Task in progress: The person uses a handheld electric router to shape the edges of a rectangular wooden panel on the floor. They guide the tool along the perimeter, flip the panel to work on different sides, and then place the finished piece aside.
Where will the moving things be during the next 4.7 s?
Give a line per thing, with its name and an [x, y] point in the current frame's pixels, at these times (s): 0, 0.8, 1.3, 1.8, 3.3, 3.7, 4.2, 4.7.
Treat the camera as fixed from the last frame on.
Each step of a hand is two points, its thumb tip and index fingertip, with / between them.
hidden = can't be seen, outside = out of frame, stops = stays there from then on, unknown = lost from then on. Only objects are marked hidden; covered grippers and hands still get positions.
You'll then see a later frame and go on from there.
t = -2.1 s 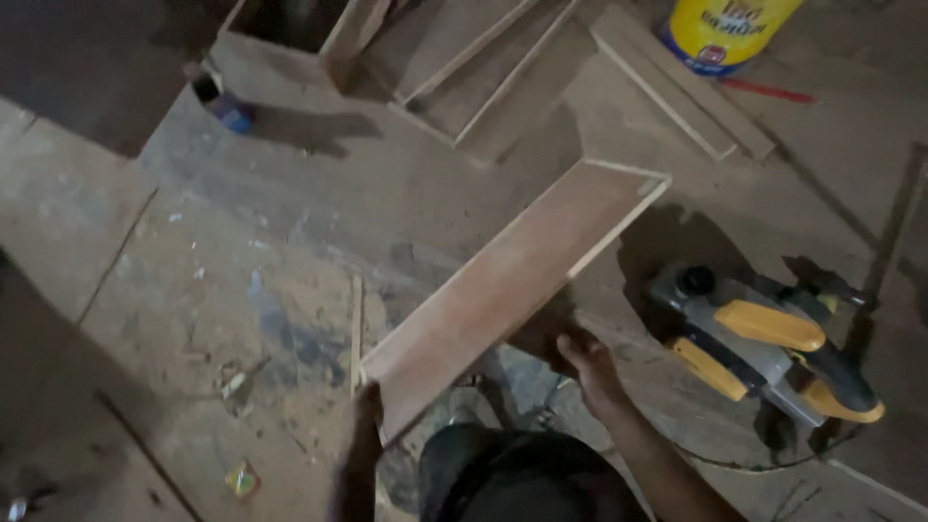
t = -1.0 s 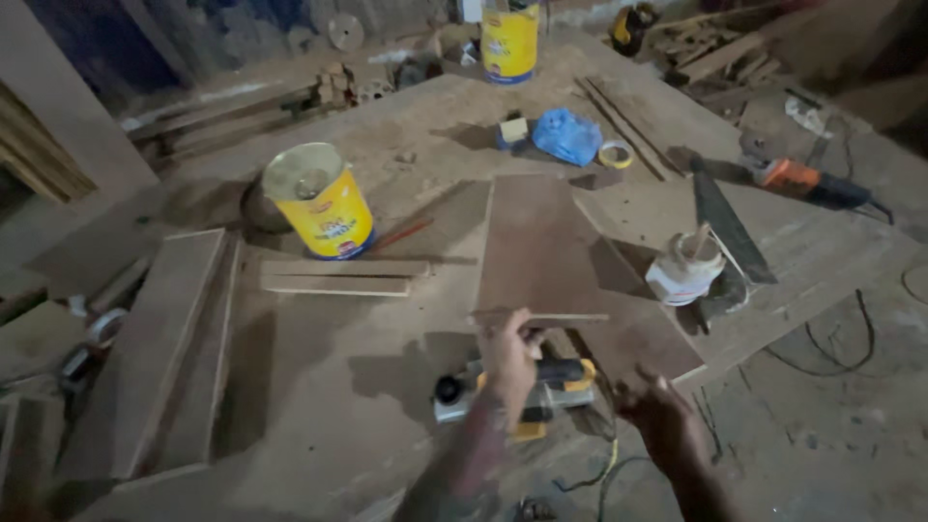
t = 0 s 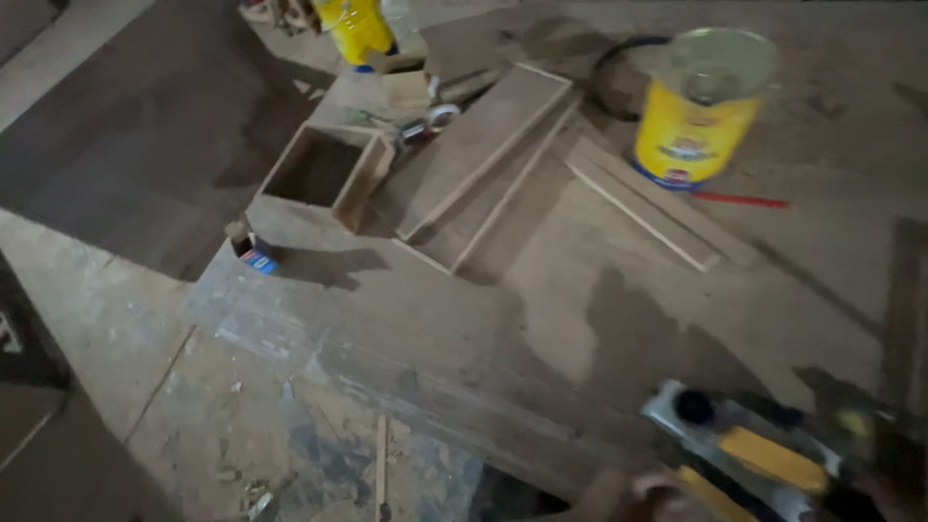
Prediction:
rectangular wooden panel with pale trim: [471, 148] [490, 157] [483, 163] [456, 120] [448, 385] [467, 421] stops
yellow and gray electric planer: [754, 461] hidden hidden hidden outside outside outside outside
left hand: [671, 489]/[668, 486] [445, 250]/[437, 199] [437, 253]/[436, 201] [399, 156]/[390, 141] [543, 334]/[534, 302] [603, 455]/[607, 439] [531, 402]/[527, 393] [533, 411]/[527, 403]
right hand: [850, 450]/[869, 438] [665, 413]/[700, 413] [662, 417]/[697, 415] [681, 409]/[718, 399] outside outside outside outside

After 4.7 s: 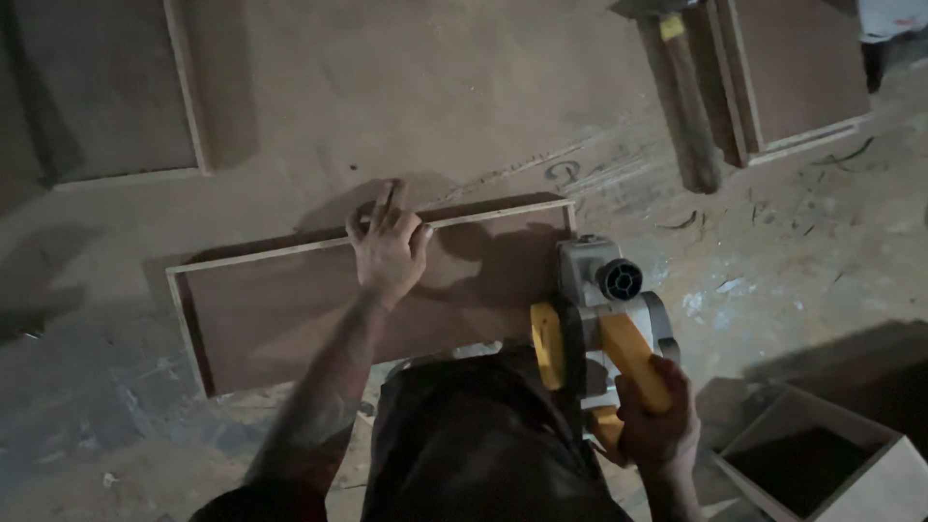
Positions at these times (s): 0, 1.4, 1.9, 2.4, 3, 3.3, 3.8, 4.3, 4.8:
yellow and gray electric planer: [612, 341] [620, 225] [623, 199] [556, 192] [357, 231] [600, 193] [737, 341] [612, 380] [605, 268]
left hand: [426, 229]/[415, 228] [361, 241]/[332, 225] [324, 300]/[272, 306] [329, 303]/[283, 298] [312, 314]/[272, 311] [348, 300]/[296, 289] [299, 249]/[239, 231] [403, 224]/[393, 224] [385, 230]/[388, 228]
right hand: [621, 384]/[655, 361] [652, 258]/[656, 209] [678, 217]/[660, 177] [613, 204]/[588, 166] [389, 245]/[358, 203] [653, 193]/[633, 150] [762, 377]/[787, 342] [629, 427]/[657, 407] [624, 292]/[650, 266]

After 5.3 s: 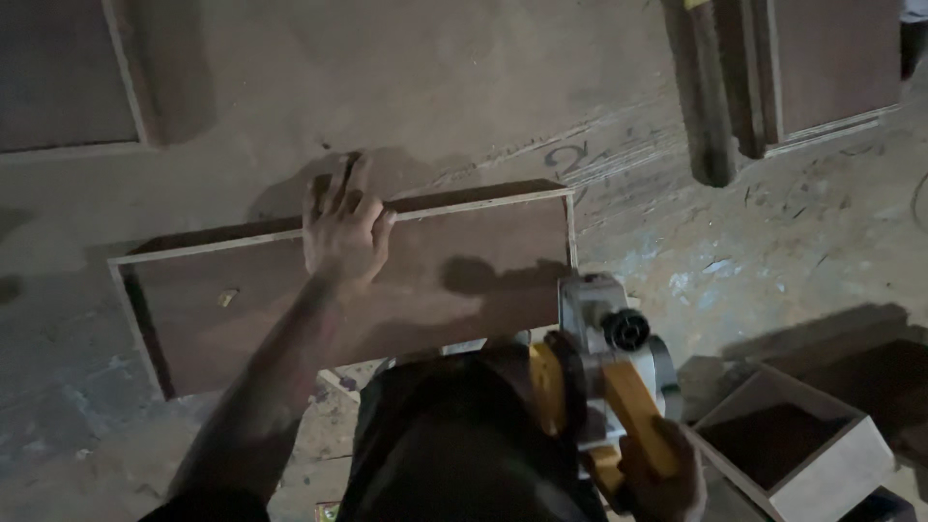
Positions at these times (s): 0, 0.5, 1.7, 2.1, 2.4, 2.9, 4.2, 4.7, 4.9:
yellow and gray electric planer: [609, 384] [605, 257] [606, 377] [602, 241] [691, 329] [641, 390] [602, 295] [614, 220] [607, 204]
left hand: [390, 212]/[376, 218] [368, 222]/[370, 207] [393, 215]/[375, 222] [376, 216]/[374, 195] [387, 207]/[374, 206] [386, 205]/[368, 206] [391, 223]/[376, 224] [386, 206]/[377, 200] [330, 206]/[300, 173]
right hand: [625, 442]/[658, 421] [630, 297]/[660, 271] [627, 431]/[662, 405] [627, 271]/[658, 239] [744, 369]/[778, 336] [663, 442]/[701, 414] [615, 345]/[653, 315] [657, 274]/[668, 220] [662, 250]/[660, 194]

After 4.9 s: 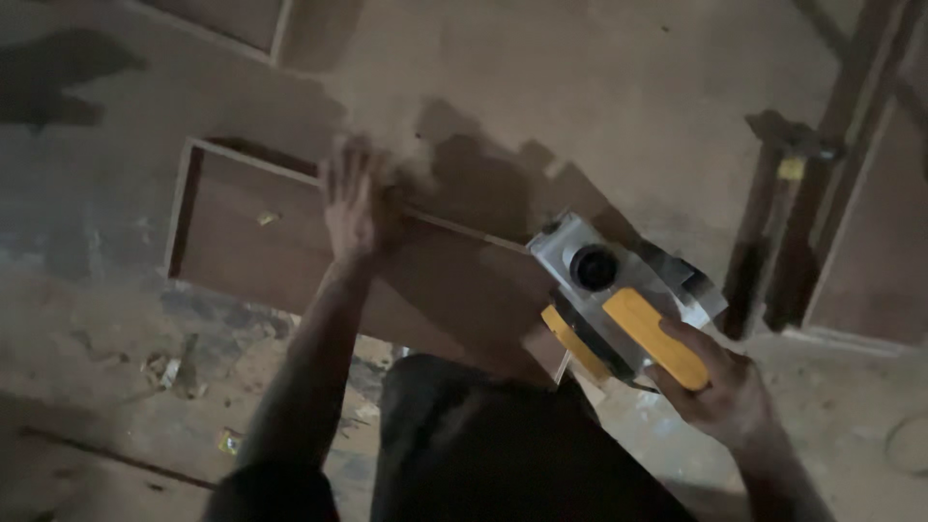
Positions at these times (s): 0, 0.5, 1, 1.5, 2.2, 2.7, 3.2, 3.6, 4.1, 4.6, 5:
rectangular wooden panel with pale trim: [370, 264] [375, 254] [385, 249] [415, 227] [405, 228] [407, 232] [426, 261] [416, 238] [394, 230] [404, 239] [394, 237]
yellow and gray electric planer: [624, 307] [606, 263] [420, 185] [383, 180] [661, 244] [437, 185] [377, 182] [704, 282] [611, 227] [300, 158] [470, 198]
left hand: [388, 186]/[379, 145] [300, 227]/[268, 210] [312, 230]/[261, 213] [268, 198]/[225, 193] [277, 205]/[225, 187] [287, 211]/[242, 196] [280, 225]/[255, 219] [276, 214]/[257, 212] [288, 209]/[243, 198] [303, 215]/[265, 201] [277, 218]/[235, 211]
right hand: [651, 372]/[673, 323] [657, 320]/[656, 262] [461, 198]/[452, 148] [405, 175]/[392, 123] [732, 277]/[734, 228] [479, 188]/[469, 138] [398, 175]/[371, 126] [780, 326]/[785, 275] [671, 257]/[675, 209] [301, 145]/[284, 97] [523, 212]/[501, 160]

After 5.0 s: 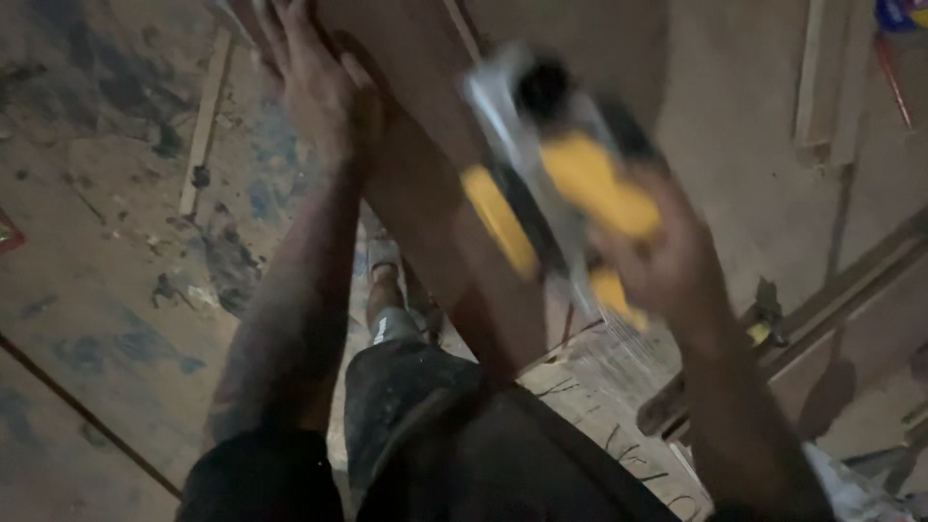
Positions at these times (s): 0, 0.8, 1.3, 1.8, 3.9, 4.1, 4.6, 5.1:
rectangular wooden panel with pale trim: [428, 160] [429, 150] [436, 162] [422, 151] [431, 171] [419, 159] [395, 148] [391, 155]
yellow and gray electric planer: [566, 186] [618, 311] [514, 71] [553, 162] [462, 21] [557, 154] [605, 490] [434, 449]
left hand: [334, 41]/outside [334, 42]/outside [351, 69]/[322, 12] [332, 36]/outside [331, 40]/outside [336, 29]/outside [344, 40]/outside [391, 69]/outside
right hand: [602, 233]/[623, 178] [648, 372]/[675, 338] [541, 96]/[573, 39] [586, 204]/[610, 146] outside [592, 191]/[615, 126] outside/[650, 519] [408, 502]/[449, 508]

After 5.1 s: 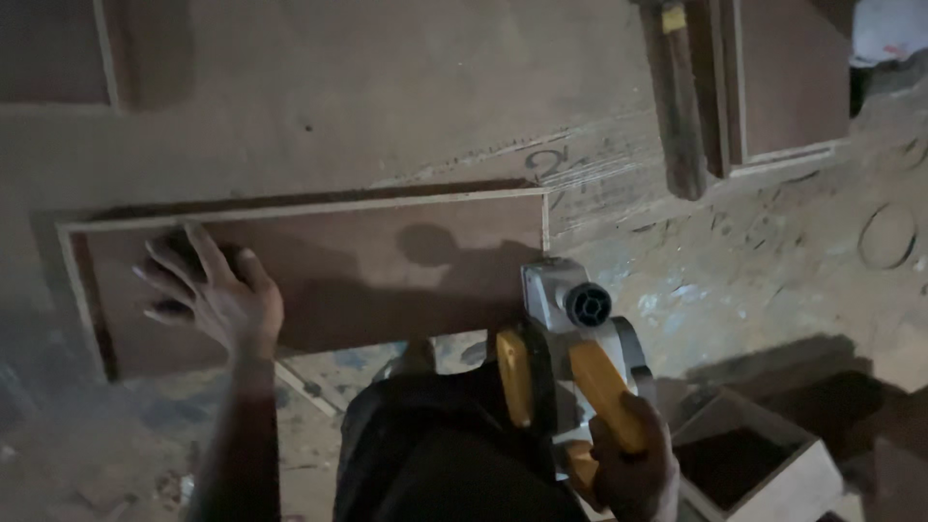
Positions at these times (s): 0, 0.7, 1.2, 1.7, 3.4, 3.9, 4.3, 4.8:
rectangular wooden panel with pale trim: [319, 278] [315, 282] [318, 287] [321, 272] [418, 148] [457, 194] [456, 201] [459, 208]
yellow and gray electric planer: [577, 377] [567, 304] [568, 259] [631, 312] hidden [575, 456] [523, 415] [494, 407]
left hand: [246, 250]/[187, 220] [251, 255]/[191, 224] [250, 259]/[194, 224] [270, 247]/[223, 214] [358, 146]/[315, 89] [410, 198]/[375, 136] [461, 139]/[469, 83] [457, 144]/[465, 92]
right hand: [599, 426]/[630, 397] [579, 355]/[613, 330] [584, 300]/[614, 271] [670, 359]/[699, 328] unknown

